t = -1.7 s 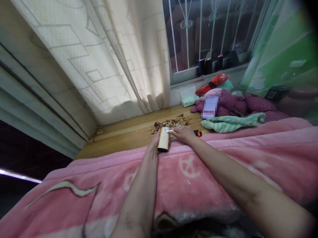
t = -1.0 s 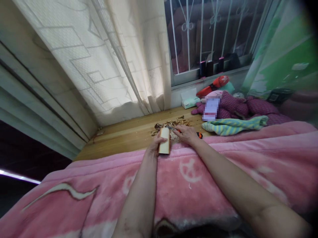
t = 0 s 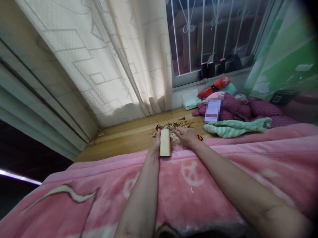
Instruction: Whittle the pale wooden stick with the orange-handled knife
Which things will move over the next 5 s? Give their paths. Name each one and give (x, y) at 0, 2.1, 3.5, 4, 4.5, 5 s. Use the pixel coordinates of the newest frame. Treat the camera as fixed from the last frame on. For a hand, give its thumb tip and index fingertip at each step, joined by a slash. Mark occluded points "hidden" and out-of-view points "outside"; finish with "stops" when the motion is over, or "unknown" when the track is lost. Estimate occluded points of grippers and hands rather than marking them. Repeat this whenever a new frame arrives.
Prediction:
right hand: (174, 131)/(177, 134) (173, 135)/(178, 136) (171, 138)/(177, 137) (175, 132)/(180, 133) (176, 132)/(181, 133) (172, 136)/(178, 136)

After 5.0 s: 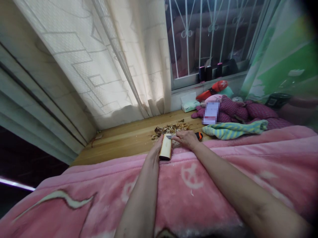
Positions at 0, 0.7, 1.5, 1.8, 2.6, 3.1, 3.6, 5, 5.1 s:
pale wooden stick: (166, 147) (165, 147) (165, 147) (165, 146) (164, 144) (167, 146) (162, 141) stops
orange-handled utility knife: (182, 137) (181, 139) (186, 135) (184, 135) (185, 130) (184, 131) (182, 136) (176, 143) (176, 143)
left hand: (163, 134)/(170, 142) (162, 134)/(169, 141) (163, 134)/(172, 141) (169, 141)/(169, 139) (158, 132)/(167, 135) (162, 133)/(171, 139) (155, 133)/(164, 136) stops
right hand: (171, 139)/(177, 138) (171, 139)/(176, 139) (176, 134)/(181, 134) (174, 136)/(178, 134) (181, 130)/(178, 126) (179, 131)/(178, 130) (177, 136)/(176, 135) (166, 148)/(170, 145) (166, 147)/(171, 144)

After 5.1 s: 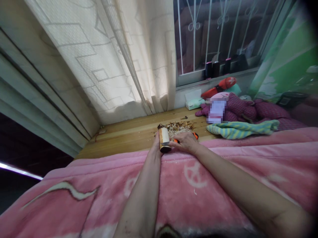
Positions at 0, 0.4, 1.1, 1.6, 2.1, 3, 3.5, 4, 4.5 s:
right hand: (170, 144)/(175, 142) (172, 141)/(177, 140) (171, 143)/(176, 141) (170, 141)/(176, 138) (171, 141)/(176, 138) (170, 141)/(175, 139) (171, 139)/(176, 138) (174, 136)/(180, 135) (170, 145)/(175, 141)

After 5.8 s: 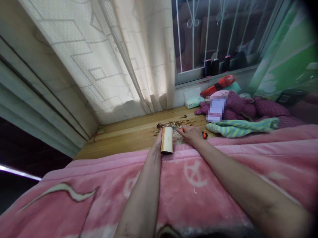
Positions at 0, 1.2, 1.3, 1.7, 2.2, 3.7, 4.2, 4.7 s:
orange-handled utility knife: (187, 132) (185, 131) (184, 132) (180, 138) (180, 138) (183, 134) (183, 134) (187, 130)
right hand: (176, 130)/(183, 130) (176, 129)/(182, 132) (175, 131)/(181, 133) (171, 141)/(177, 139) (169, 141)/(176, 139) (172, 136)/(179, 134) (171, 137)/(178, 135) (176, 130)/(184, 130)

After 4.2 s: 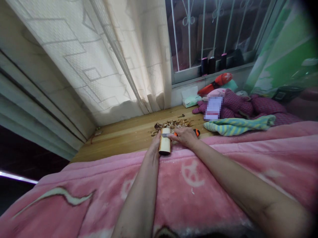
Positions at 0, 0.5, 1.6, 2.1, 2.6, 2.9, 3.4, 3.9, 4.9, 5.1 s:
orange-handled utility knife: (180, 134) (185, 130) (180, 135) (185, 131) (185, 129) (186, 129) (185, 130) (185, 129) (182, 130) (181, 132)
right hand: (168, 137)/(176, 135) (174, 130)/(181, 130) (170, 135)/(177, 134) (172, 132)/(179, 132) (174, 127)/(180, 129) (175, 126)/(181, 129) (175, 127)/(181, 130) (175, 126)/(182, 130) (172, 130)/(177, 131) (170, 132)/(178, 133)

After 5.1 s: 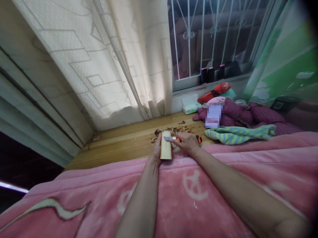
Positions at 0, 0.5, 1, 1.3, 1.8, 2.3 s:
orange-handled utility knife: (182, 139) (184, 139) (187, 138) stops
left hand: (161, 134)/(170, 141) (164, 136)/(172, 144) stops
right hand: (172, 140)/(179, 141) (172, 140)/(180, 140) (175, 138)/(183, 139) (176, 138)/(183, 138) (178, 133)/(184, 136) (177, 134)/(183, 136)

